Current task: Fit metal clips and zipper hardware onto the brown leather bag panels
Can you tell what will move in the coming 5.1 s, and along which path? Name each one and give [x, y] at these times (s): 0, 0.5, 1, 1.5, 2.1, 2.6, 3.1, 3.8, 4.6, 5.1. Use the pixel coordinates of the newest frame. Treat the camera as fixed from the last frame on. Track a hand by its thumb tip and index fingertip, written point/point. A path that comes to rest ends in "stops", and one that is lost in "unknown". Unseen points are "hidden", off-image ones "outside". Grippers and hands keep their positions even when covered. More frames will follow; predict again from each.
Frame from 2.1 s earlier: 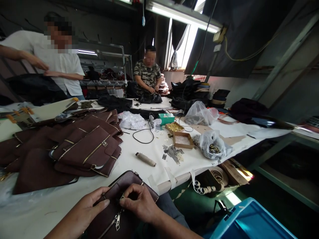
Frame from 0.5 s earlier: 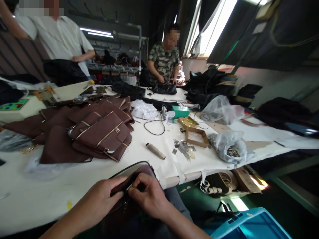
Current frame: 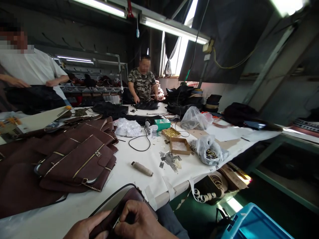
brown leather bag panel with zipper: [125, 212] [117, 217] outside outside outside outside outside outside outside outside
small gold metal clip: [116, 224] [116, 222] [116, 226] [117, 229] [119, 226] [121, 222] [120, 224] [119, 226] [121, 223] [123, 225]
right hand: [114, 233]/[124, 227] [113, 236]/[123, 228] [116, 226]/[123, 226] [118, 232]/[124, 232] [118, 231]/[126, 230] [120, 225]/[127, 225] [119, 229]/[126, 228] [119, 230]/[126, 229] [120, 228]/[128, 227] [121, 235]/[129, 231]

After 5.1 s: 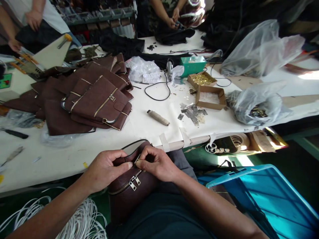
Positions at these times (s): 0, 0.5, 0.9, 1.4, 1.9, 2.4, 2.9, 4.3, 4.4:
brown leather bag panel with zipper: [131, 179] [131, 173] [130, 171] [123, 177] [119, 179] [60, 172] [128, 153] [130, 148] [126, 148]
left hand: [134, 163]/[129, 167] [130, 165]/[133, 163] [125, 166]/[131, 163] [118, 172]/[126, 169] [115, 170]/[122, 166] unknown
right hand: [134, 167]/[143, 164] [132, 162]/[140, 164] [135, 175]/[135, 153] [130, 173]/[130, 165] [127, 170]/[129, 167] [82, 184]/[103, 166] [149, 154]/[147, 158] [150, 154]/[153, 158] [148, 158]/[153, 157]

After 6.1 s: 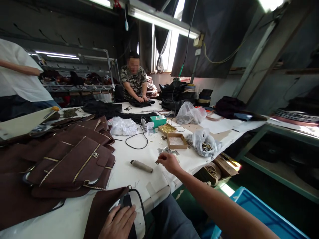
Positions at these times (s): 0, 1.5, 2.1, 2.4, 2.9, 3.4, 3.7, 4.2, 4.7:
brown leather bag panel with zipper: hidden [107, 213] [107, 213] [107, 214] [108, 213] [110, 221] [111, 221] [111, 216] [107, 218]
small silver metal backing plate: [158, 162] [131, 212] [130, 211] [131, 214] [135, 212] [138, 217] [137, 214] stops
right hand: [158, 160]/[158, 160] [135, 212]/[130, 216] [135, 214]/[129, 219] [136, 215]/[131, 219] [136, 212]/[135, 210] [138, 216]/[141, 225] [139, 214]/[142, 224] [143, 185]/[143, 183] [139, 166]/[135, 163]

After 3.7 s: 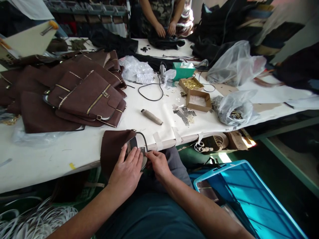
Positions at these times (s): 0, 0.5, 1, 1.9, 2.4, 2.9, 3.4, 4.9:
brown leather bag panel with zipper: [122, 150] [122, 147] [119, 147] [118, 149] [118, 148] [119, 151] [145, 166] [143, 163]
hand tool with beige wrapped handle: [152, 117] [152, 117] [152, 121] [142, 140] [144, 140] [156, 160] [161, 149] [144, 132]
left hand: [142, 167]/[144, 154] [140, 165]/[144, 154] [139, 165]/[142, 153] [138, 164]/[142, 154] [137, 163]/[140, 153] [141, 167]/[143, 156] [142, 161]/[142, 147] [140, 153]/[142, 159]
right hand: [145, 153]/[147, 159] [153, 133]/[153, 132] [151, 115]/[147, 112] [136, 131]/[140, 137] [130, 137]/[139, 145] [145, 157]/[151, 162] [159, 159]/[151, 156] [142, 124]/[145, 130]

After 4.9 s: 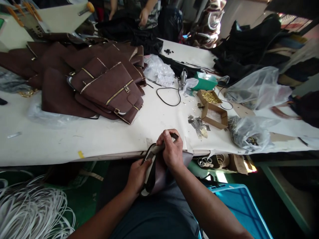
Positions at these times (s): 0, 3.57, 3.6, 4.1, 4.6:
brown leather bag panel with zipper: [157, 171] [160, 172] [161, 173] [166, 167] [167, 166]
hand tool with beige wrapped handle: [166, 140] [177, 123] stops
long curled white tape strip: [205, 161] [217, 168] [217, 167] [220, 163] hidden
left hand: [153, 158]/[152, 165] [164, 163]/[156, 163] [164, 163]/[156, 163] [162, 159]/[157, 161] [161, 160]/[157, 161]
right hand: [166, 131]/[166, 137] [219, 159]/[217, 161] [218, 160]/[217, 161] [213, 160]/[213, 161] unknown

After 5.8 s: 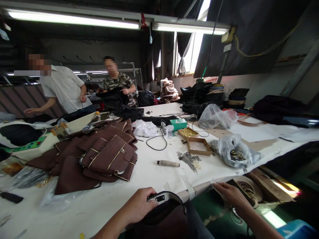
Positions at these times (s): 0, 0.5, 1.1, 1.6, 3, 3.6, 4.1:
brown leather bag panel with zipper: [163, 214] [163, 215] [159, 218] [158, 221] [162, 223] [171, 232] [183, 231]
long curled white tape strip: hidden [203, 201] [203, 201] [203, 201] [203, 201] [225, 213] [217, 204]
short piece of white tape: hidden [190, 182] [149, 207] [148, 209] hidden [168, 212] [174, 206]
left hand: [156, 202]/[158, 200] [160, 200]/[162, 194] [158, 201]/[160, 194] [162, 201]/[161, 196] [166, 201]/[163, 205] [168, 213]/[166, 212] [179, 209]/[174, 207]

